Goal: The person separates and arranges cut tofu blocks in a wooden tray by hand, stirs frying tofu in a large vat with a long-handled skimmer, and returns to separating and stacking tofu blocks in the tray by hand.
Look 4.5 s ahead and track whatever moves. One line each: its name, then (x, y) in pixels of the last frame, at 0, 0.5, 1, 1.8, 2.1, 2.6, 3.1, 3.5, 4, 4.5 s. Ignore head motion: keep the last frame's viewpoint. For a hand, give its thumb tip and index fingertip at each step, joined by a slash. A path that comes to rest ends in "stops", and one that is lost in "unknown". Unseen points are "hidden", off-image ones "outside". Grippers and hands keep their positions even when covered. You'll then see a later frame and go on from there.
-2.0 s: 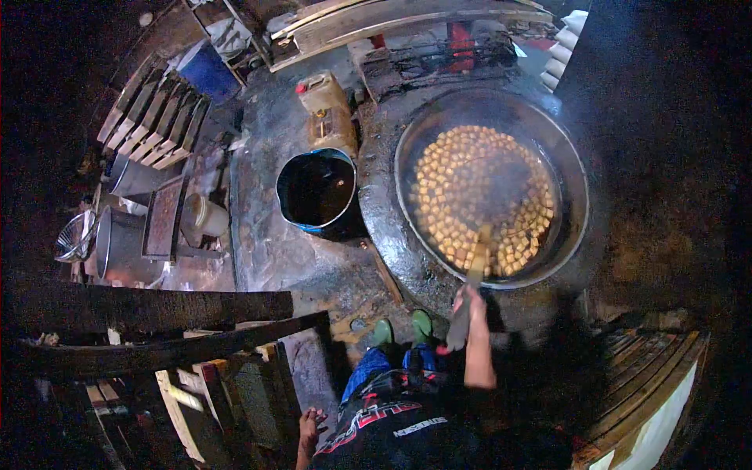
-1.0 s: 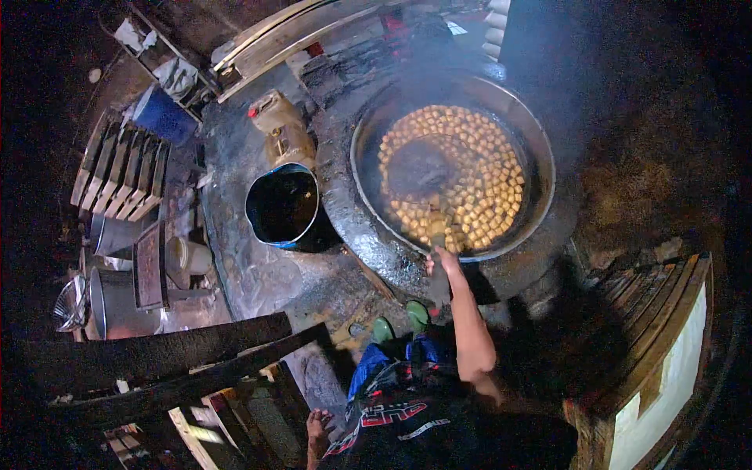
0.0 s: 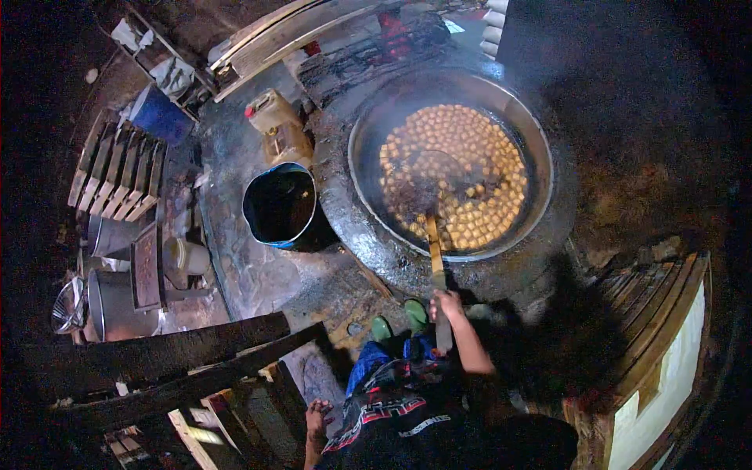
long-handled wire skimmer: (431, 226) (464, 216) (454, 219) (469, 201) (472, 194) (442, 198) (467, 180) (474, 194) (438, 223) (485, 251)
left hand: (319, 399)/(319, 397) (324, 402)/(327, 402) (317, 392)/(318, 391) (329, 408)/(328, 403) (324, 415)/(323, 409) (321, 414)/(321, 413) (324, 417)/(324, 417) (317, 409)/(319, 408) (319, 399)/(320, 396) (323, 374)/(327, 377)
right hand: (434, 286)/(433, 291) (460, 269)/(449, 277) (461, 259)/(451, 267) (475, 263)/(475, 270) (471, 223)/(465, 233) (441, 215)/(436, 221) (468, 204)/(459, 213) (470, 225)/(464, 233) (435, 269)/(435, 270) (489, 366)/(505, 347)

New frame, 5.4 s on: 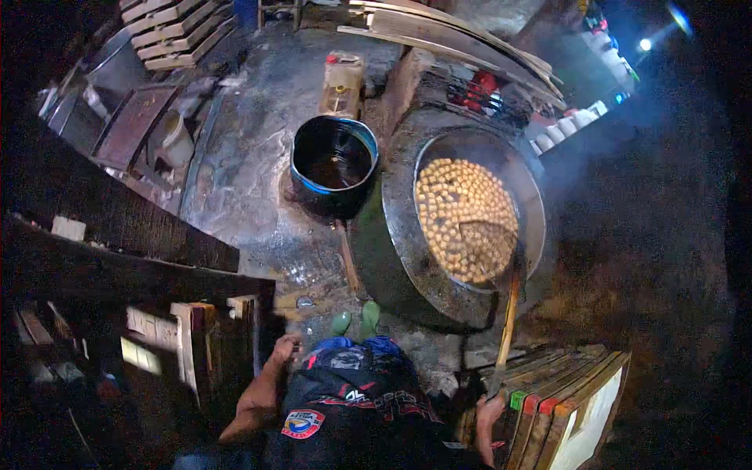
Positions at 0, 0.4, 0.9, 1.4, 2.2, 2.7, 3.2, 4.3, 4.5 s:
long-handled wire skimmer: (513, 294) (499, 274) (352, 188) (344, 209) (397, 255) (397, 255) (397, 255) hidden hidden
left hand: (294, 335)/(300, 339) (301, 325)/(306, 325) (285, 352)/(292, 353) (285, 387)/(289, 386) (332, 301)/(333, 302) (514, 430)/(517, 426) (575, 416)/(580, 420) (577, 438)/(573, 431) (575, 438)/(573, 433)
right hand: (483, 398)/(497, 392) (493, 368)/(496, 365) (388, 245)/(389, 251) (368, 261)/(369, 264) (396, 406)/(403, 403) outside (572, 456)/(575, 447) (563, 445)/(569, 430) (561, 441)/(565, 429)

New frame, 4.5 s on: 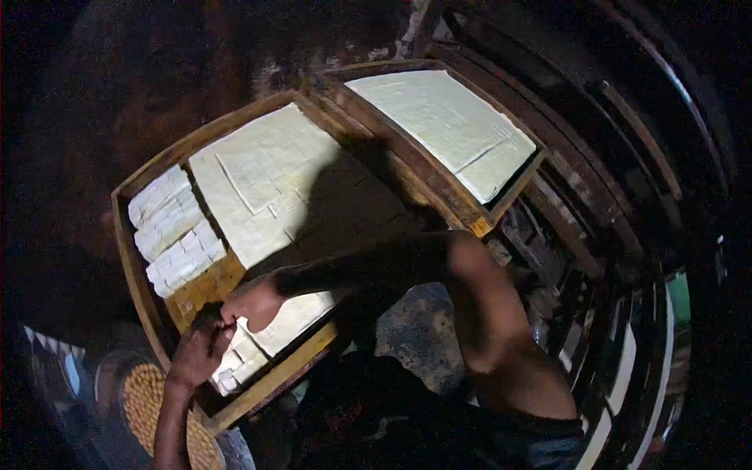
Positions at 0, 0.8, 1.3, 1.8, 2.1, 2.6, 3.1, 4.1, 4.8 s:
batch of white tofu blocks: (249, 341) (250, 339) (255, 342) (243, 354) (242, 357) (240, 358) (253, 347) (255, 349) (240, 338)
left hand: (231, 332)/(228, 322) (240, 348)/(227, 334) (244, 347)/(231, 341) (228, 372)/(218, 351) (230, 377)/(219, 357) (246, 378)/(232, 346) (250, 362)/(231, 346) (248, 366)/(229, 351) (240, 355)/(219, 336)
right hand: (256, 324)/(235, 327) (266, 323)/(246, 313) (271, 335)/(255, 324) (251, 354)/(243, 339) (253, 358)/(242, 340) (257, 363)/(234, 343) (272, 337)/(259, 325) (278, 355)/(259, 332) (258, 343)/(233, 319)

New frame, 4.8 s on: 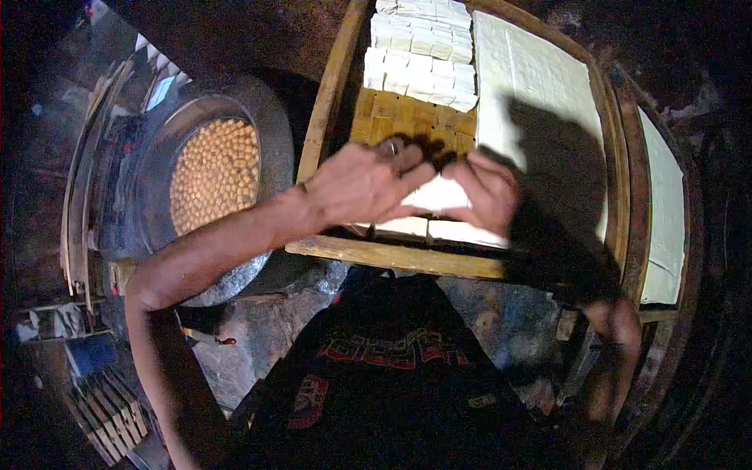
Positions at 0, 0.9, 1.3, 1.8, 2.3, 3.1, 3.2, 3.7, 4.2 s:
batch of white tofu blocks: (432, 195) (411, 161) (400, 159) (398, 159) (396, 156) (392, 156) (392, 159) (386, 157) (386, 156)
left hand: (417, 210)/(413, 172) (383, 175)/(403, 129) (378, 166)/(393, 125) (376, 161)/(396, 123) (370, 168)/(390, 120) (371, 161)/(382, 119) (369, 151)/(385, 111) (372, 139)/(392, 110) (373, 138)/(396, 103)
right hand: (440, 216)/(445, 173) (423, 180)/(426, 133) (394, 178)/(400, 140) (393, 185)/(403, 138) (395, 178)/(404, 128) (390, 161)/(399, 135) (390, 151)/(398, 135) (398, 148)/(396, 131) (396, 147)/(396, 130)

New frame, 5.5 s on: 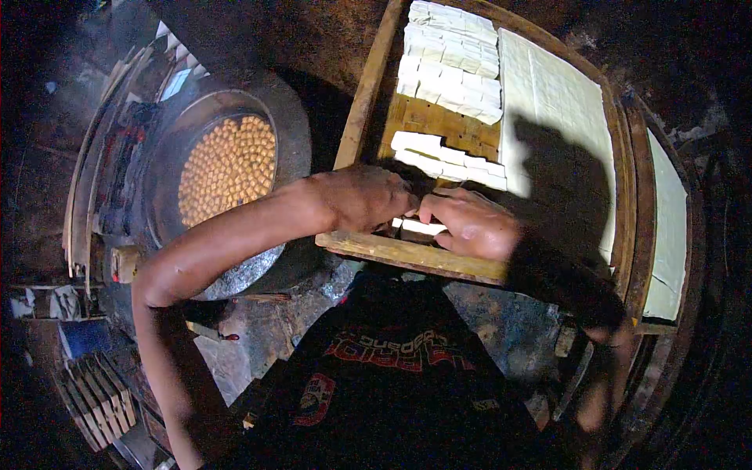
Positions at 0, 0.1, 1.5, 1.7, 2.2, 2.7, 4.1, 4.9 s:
row of white tofu pieces: (414, 226) (414, 226) (427, 205) (429, 204) (427, 209) (442, 129) (423, 136) (423, 136)
left hand: (385, 221)/(399, 210) (388, 223)/(402, 211) (408, 206)/(422, 186) (403, 204)/(418, 186) (401, 207)/(420, 186) (418, 135)/(420, 118) (448, 205)/(443, 187) (461, 229)/(475, 204)
right hand: (439, 240)/(429, 219) (439, 240)/(428, 222) (444, 219)/(432, 190) (453, 223)/(444, 196) (435, 223)/(433, 189) (442, 148)/(438, 124) (493, 227)/(483, 197) (493, 241)/(488, 213)

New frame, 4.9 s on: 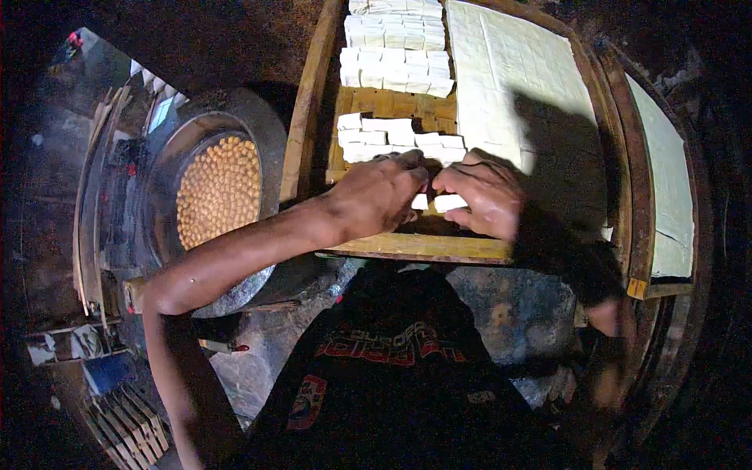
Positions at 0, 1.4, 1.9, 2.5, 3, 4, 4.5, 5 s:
batch of white tofu blocks: (399, 142) (415, 144) (426, 144) (408, 141) (390, 141) (397, 131) (394, 120) (354, 124)
left hand: (415, 209)/(427, 181) (404, 160)/(409, 103) (421, 166)/(419, 118) (392, 163)/(387, 98) (370, 167)/(369, 115) (380, 145)/(373, 101) (376, 138)/(375, 91) (467, 6)/outside
right hand: (457, 216)/(444, 188) (436, 170)/(428, 103) (448, 173)/(444, 113) (442, 179)/(440, 106) (398, 167)/(397, 112) (396, 147)/(398, 98) (398, 135)/(391, 88) (512, 19)/(507, 13)

